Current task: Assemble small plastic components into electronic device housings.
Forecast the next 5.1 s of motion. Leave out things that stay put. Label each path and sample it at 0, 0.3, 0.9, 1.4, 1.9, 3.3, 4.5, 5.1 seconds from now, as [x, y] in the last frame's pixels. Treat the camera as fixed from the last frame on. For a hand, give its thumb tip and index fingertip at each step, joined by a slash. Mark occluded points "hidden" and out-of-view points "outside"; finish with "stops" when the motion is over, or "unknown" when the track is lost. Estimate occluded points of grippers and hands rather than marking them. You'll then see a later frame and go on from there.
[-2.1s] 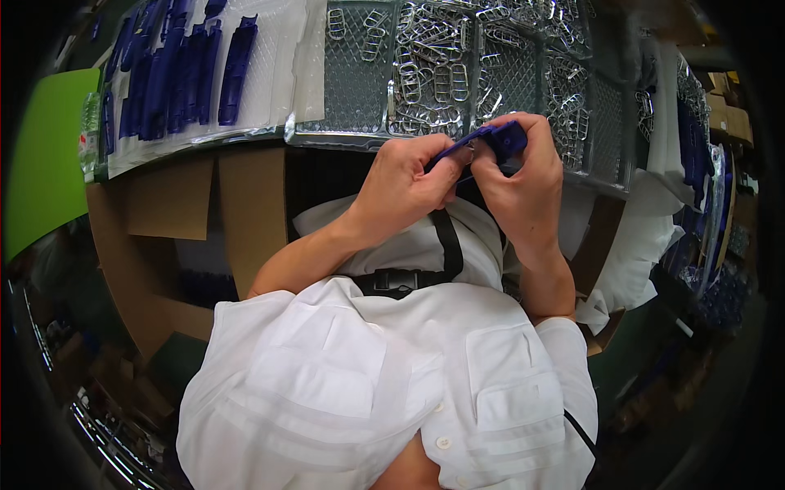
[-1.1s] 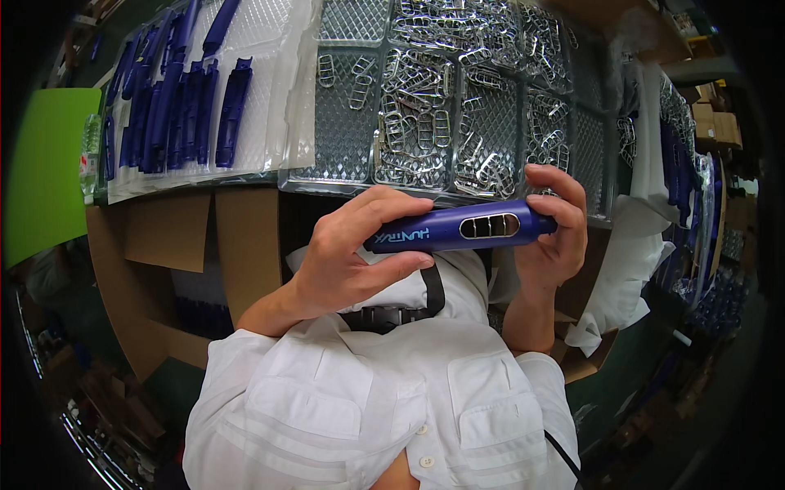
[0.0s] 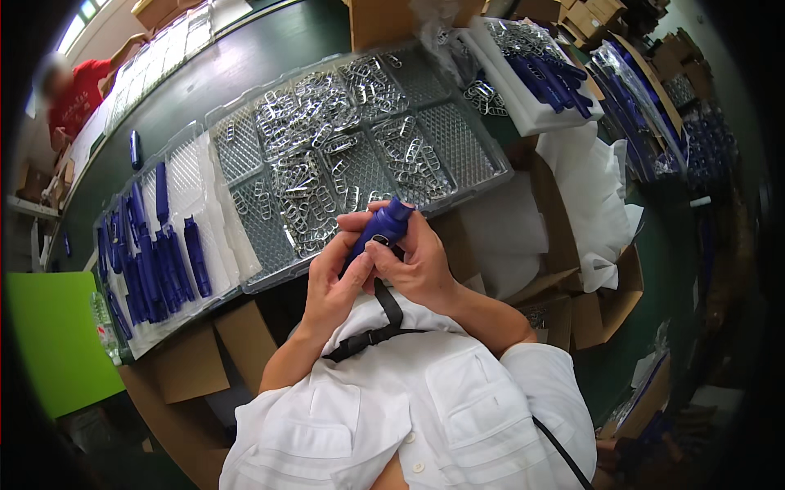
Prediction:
blue plastic housing shell: [380, 233] [395, 215] [405, 214] [374, 183] [386, 180] [306, 225] [322, 216] [366, 215]
chrome oval button frame: [380, 241] [397, 232] [409, 221] [373, 186] hidden [524, 38] hidden hidden
chrome oval button frame: hidden hidden hidden hidden hidden hidden [411, 137] [381, 176]
left hand: [371, 252]/[377, 240] [387, 243]/[398, 227] [392, 240]/[405, 225] [361, 211]/[375, 193] [378, 195]/[391, 201] [302, 219]/[311, 201] [319, 242]/[302, 208] [332, 219]/[360, 203]
right hand: [372, 244]/[370, 208] [392, 237]/[397, 195] [392, 233]/[391, 189] [361, 198]/[353, 173] [376, 181]/[376, 150] [519, 37]/[522, 38] [417, 126]/[415, 123] [400, 173]/[389, 156]

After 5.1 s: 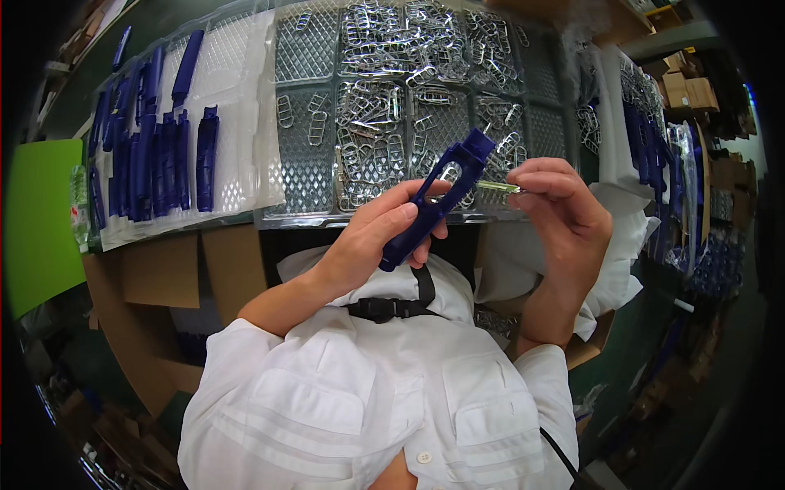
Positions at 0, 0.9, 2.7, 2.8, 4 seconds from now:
blue plastic housing shell: [438, 200] [445, 202] [430, 223] [428, 221] outside
chrome oval button frame: [498, 187] [440, 202] [449, 222] [448, 219] hidden
left hand: [413, 202]/[441, 187] [412, 229]/[436, 204] [399, 254]/[400, 198] [398, 252]/[399, 197] [167, 329]/[158, 328]
right hand: [518, 194]/[523, 174] [463, 196]/[468, 187] [458, 204]/[480, 184] [459, 203]/[479, 181] [449, 178]/[444, 159]

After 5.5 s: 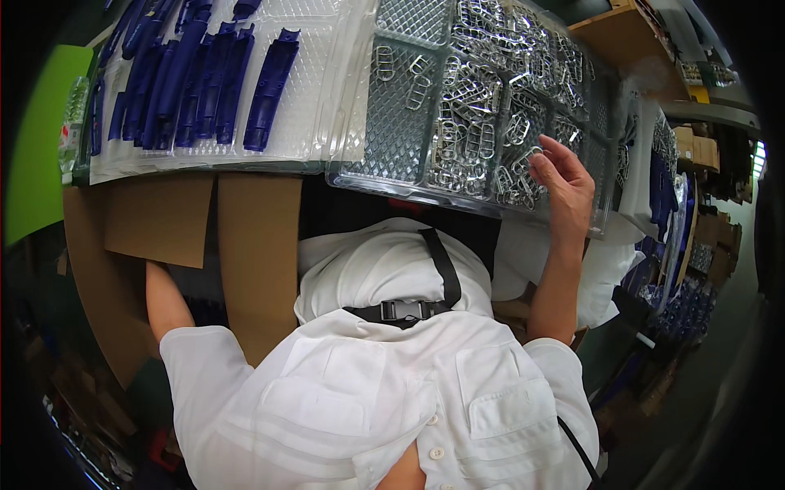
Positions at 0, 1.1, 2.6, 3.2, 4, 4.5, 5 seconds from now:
blue plastic housing shell: hidden [400, 183] [484, 220] [488, 208] [497, 222] [489, 215] outside
chrome oval button frame: [535, 157] [544, 153] [516, 222] [507, 212] [532, 215] [537, 218] hidden
left hand: [151, 196]/[155, 194] [379, 229]/[366, 184] [482, 216]/[498, 212] [490, 233]/[497, 214] [479, 246]/[499, 206] [477, 237]/[504, 191] outside
right hand: [538, 152]/[538, 138] [545, 169]/[551, 165] [541, 214]/[545, 207] [525, 202]/[546, 173] [542, 216]/[573, 206] [547, 205]/[572, 190] [561, 199]/[578, 181]

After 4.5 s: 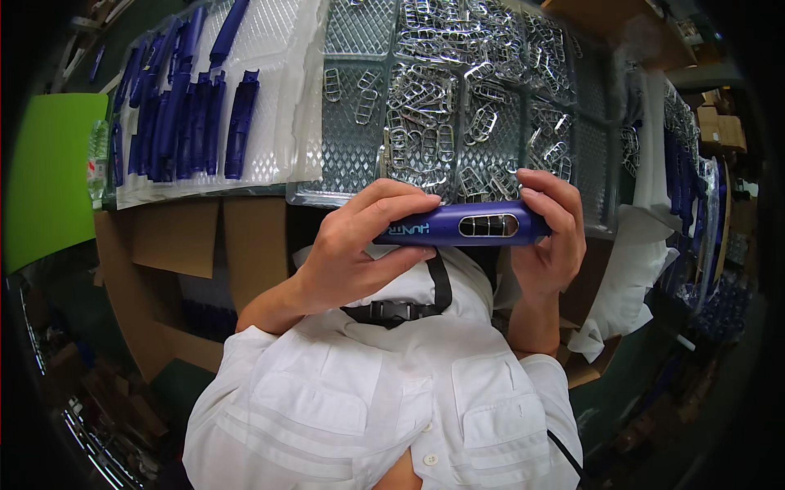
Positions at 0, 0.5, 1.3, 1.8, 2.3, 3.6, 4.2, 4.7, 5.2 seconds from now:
blue plastic housing shell: [461, 225] outside hidden hidden hidden [168, 5] stops
blue plastic housing shell: hidden hidden hidden hidden hidden [307, 218] [453, 230] [453, 225] [465, 215]
chrome oval button frame: hidden hidden hidden hidden [513, 160] [519, 187] [460, 219] [447, 231] [458, 220]
left hand: [424, 249]/[437, 198] outside [144, 262]/[150, 236] [163, 179]/[162, 171] [221, 138]/[217, 137] [276, 220]/[329, 188] [430, 224]/[463, 222] [435, 249]/[455, 235] [449, 226]/[443, 241]
right hand: [511, 210]/[529, 189] [536, 201]/[552, 178] [506, 149]/[504, 134] [544, 156]/[544, 159] [522, 166]/[522, 152] [535, 181]/[537, 168] [486, 211]/[491, 206] [471, 216]/[480, 211] [467, 213]/[478, 191]

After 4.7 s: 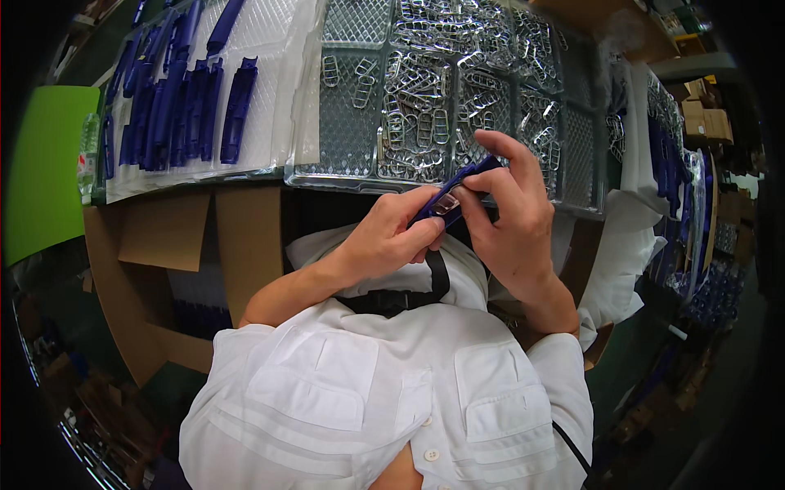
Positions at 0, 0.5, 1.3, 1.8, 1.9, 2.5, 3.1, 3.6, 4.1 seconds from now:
blue plastic housing shell: [451, 198] [461, 190] [467, 211] [468, 213] [470, 216] [488, 201] [476, 168] [507, 170] [536, 186]
chrome oval button frame: [445, 205] [456, 194] [497, 211] [484, 215] [479, 220] [491, 212] hidden hidden hidden
left hand: [434, 223]/[452, 211] [447, 201]/[441, 217] [419, 240]/[432, 185] [437, 237]/[449, 202] [450, 235]/[459, 213] [470, 222]/[476, 194] [457, 168]/[463, 174] [495, 154]/[502, 181] [518, 192]/[513, 157]
right hand: [469, 189]/[478, 182] [464, 187]/[474, 166] [502, 197]/[533, 181] [503, 198]/[521, 185] [502, 201]/[519, 177] [484, 208]/[506, 167] [481, 187]/[484, 143] [518, 185]/[508, 171] [552, 162]/[536, 149]

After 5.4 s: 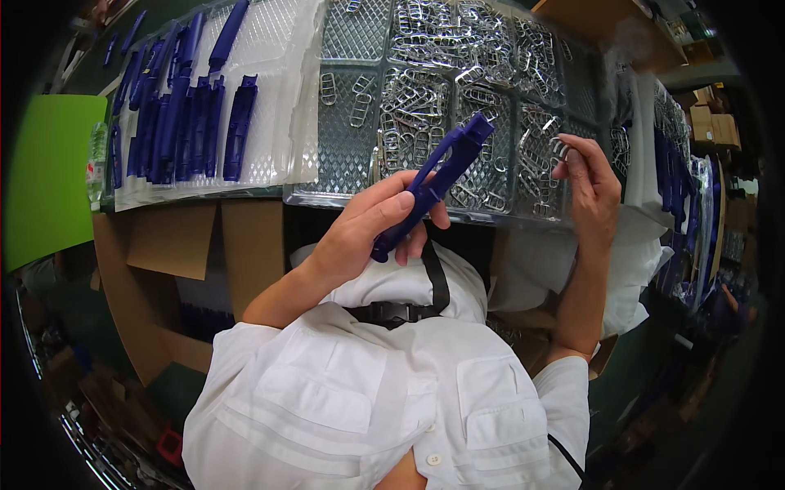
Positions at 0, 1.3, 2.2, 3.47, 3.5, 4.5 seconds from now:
blue plastic housing shell: [433, 186] [470, 210] [472, 210] [466, 221] [467, 220] [483, 212]
chrome oval button frame: [559, 149] [471, 203] [467, 218] [489, 215] [489, 214] [486, 222]
left hand: [414, 202]/[435, 174] [441, 223]/[463, 213] [454, 215]/[449, 222] [432, 256]/[445, 197] [432, 256]/[445, 197] [459, 230]/[461, 218]
right hand: [566, 157]/[561, 139] [483, 195]/[507, 181] [475, 206]/[496, 190] [516, 199]/[516, 178] [516, 198]/[515, 176] [473, 230]/[494, 174]

